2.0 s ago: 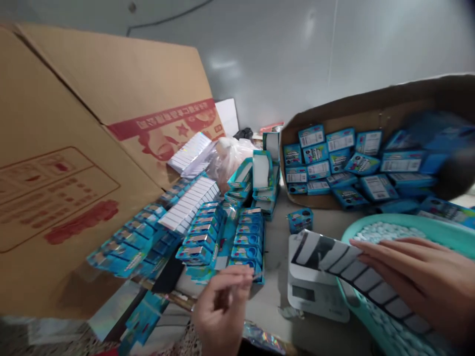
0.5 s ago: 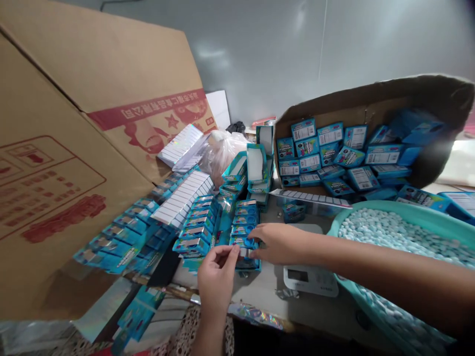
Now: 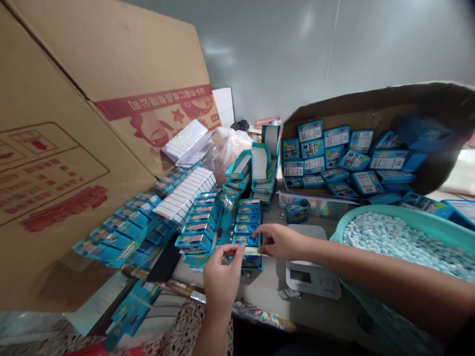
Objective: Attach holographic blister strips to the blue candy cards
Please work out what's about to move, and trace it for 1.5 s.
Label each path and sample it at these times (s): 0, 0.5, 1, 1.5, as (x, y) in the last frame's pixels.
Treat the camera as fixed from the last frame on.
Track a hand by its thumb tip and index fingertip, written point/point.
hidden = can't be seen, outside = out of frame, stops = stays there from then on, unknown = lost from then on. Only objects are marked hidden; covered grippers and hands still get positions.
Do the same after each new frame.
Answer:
holographic sticker sheet: (318, 205) (318, 205) (318, 205) (310, 198)
left hand: (244, 244)/(240, 249) (244, 245)/(239, 248) (243, 246)/(230, 236) (220, 263)/(216, 258)
right hand: (261, 252)/(254, 243) (260, 257)/(251, 235) (260, 267)/(247, 231) (305, 205)/(291, 190)

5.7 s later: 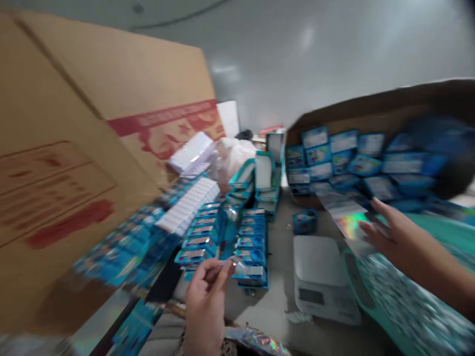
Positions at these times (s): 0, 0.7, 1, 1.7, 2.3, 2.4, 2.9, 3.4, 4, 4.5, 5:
holographic sticker sheet: (353, 225) (334, 222) (334, 222) (334, 222) (334, 222) (334, 222) (334, 222) (330, 199) (407, 254) (434, 329) (409, 325)
small holographic strip: (240, 265) (256, 251) (268, 241) (257, 248) (255, 254) (257, 255) (253, 250) (253, 250) (253, 250) hidden hidden
left hand: (230, 256)/(222, 262) (251, 246)/(245, 249) (241, 238)/(237, 243) (253, 242)/(246, 237) (249, 243)/(243, 241) (252, 244)/(246, 236) (318, 251)/(306, 219) (309, 209)/(306, 218) (381, 274)/(395, 264) (351, 256)/(382, 248) (323, 258)/(342, 257)
right hand: (368, 215)/(378, 194) (262, 247)/(263, 250) (275, 237)/(277, 238) (264, 243)/(264, 240) (261, 253)/(268, 259) (263, 260)/(269, 262) (365, 239)/(376, 198) (397, 221)/(387, 171) (417, 268)/(415, 272) (441, 278)/(420, 282) (395, 273)/(390, 288)

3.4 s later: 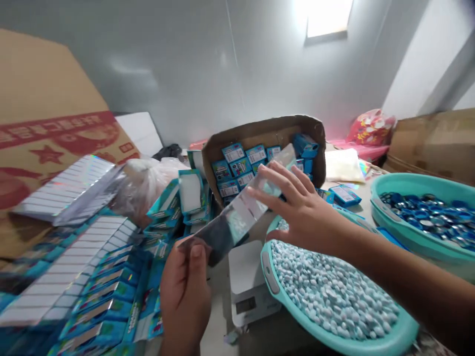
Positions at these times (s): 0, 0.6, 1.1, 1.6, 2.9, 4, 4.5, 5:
holographic sticker sheet: (241, 213) (292, 239) (306, 289) (295, 295) (247, 265) hidden hidden (254, 241)
left hand: (201, 243)/(206, 248) (255, 278)/(262, 265) (245, 268)/(252, 258) (229, 277)/(233, 275) (197, 298)/(147, 283) unknown
right hand: (271, 225)/(249, 195) (285, 255)/(284, 259) (286, 263)/(280, 269) (265, 271)/(265, 285) (245, 294)/(244, 256) unknown

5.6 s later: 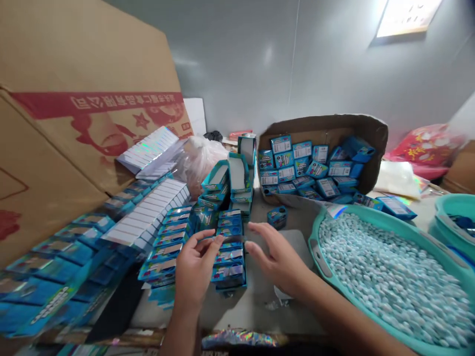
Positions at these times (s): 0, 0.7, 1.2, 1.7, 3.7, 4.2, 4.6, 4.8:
holographic sticker sheet: (315, 205) (315, 205) (315, 205) (342, 175) outside hidden hidden outside
left hand: (224, 235)/(213, 232) (232, 235)/(228, 233) (239, 224)/(238, 222) (334, 169)/(328, 173) outside unknown
right hand: (249, 242)/(246, 226) (240, 238)/(246, 233) (246, 271)/(245, 262) (377, 234)/(376, 208) unknown

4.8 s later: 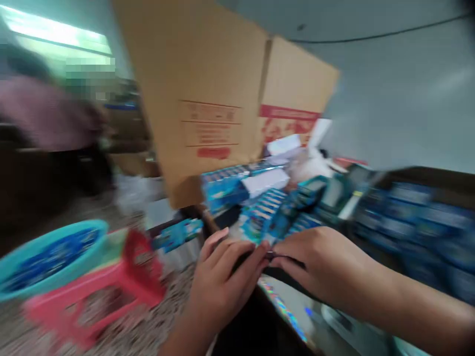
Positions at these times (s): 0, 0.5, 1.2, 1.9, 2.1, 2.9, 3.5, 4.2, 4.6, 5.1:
holographic sticker sheet: (273, 257) outside (441, 250) (450, 268) (398, 257) (393, 242) stops
small holographic strip: hidden hidden hidden (392, 247) (343, 222) (334, 230) (334, 214) (326, 214) (321, 223) (319, 222)
left hand: (258, 258)/(263, 244) (406, 273)/(421, 266) (358, 250)/(363, 244) (364, 256)/(363, 266) (315, 216)/(310, 217) (309, 227)/(319, 226) (317, 216)/(314, 219) (319, 217)/(312, 217) (311, 222)/(308, 218) (306, 214)/(305, 212)
right hand: (273, 259)/(281, 270) outside (443, 265)/(422, 256) (456, 290)/(445, 286) (432, 272)/(422, 269) (321, 231)/(321, 227) (330, 217)/(328, 213) (327, 219)/(326, 214) (322, 231)/(325, 228) (314, 237)/(312, 234)

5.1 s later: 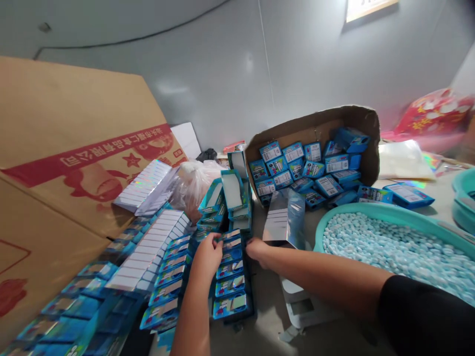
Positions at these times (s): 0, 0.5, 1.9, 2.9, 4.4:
holographic sticker sheet: (284, 218) (283, 215) (317, 251) (285, 248) (285, 248)
left hand: (221, 240)/(222, 236) (238, 308)/(238, 305) (307, 242)/(313, 227) (217, 256)/(211, 261) (231, 248)/(229, 254)
right hand: (246, 252)/(243, 250) (295, 239)/(279, 232) (333, 239)/(317, 228) (288, 204)/(278, 194) (243, 255)/(244, 249)

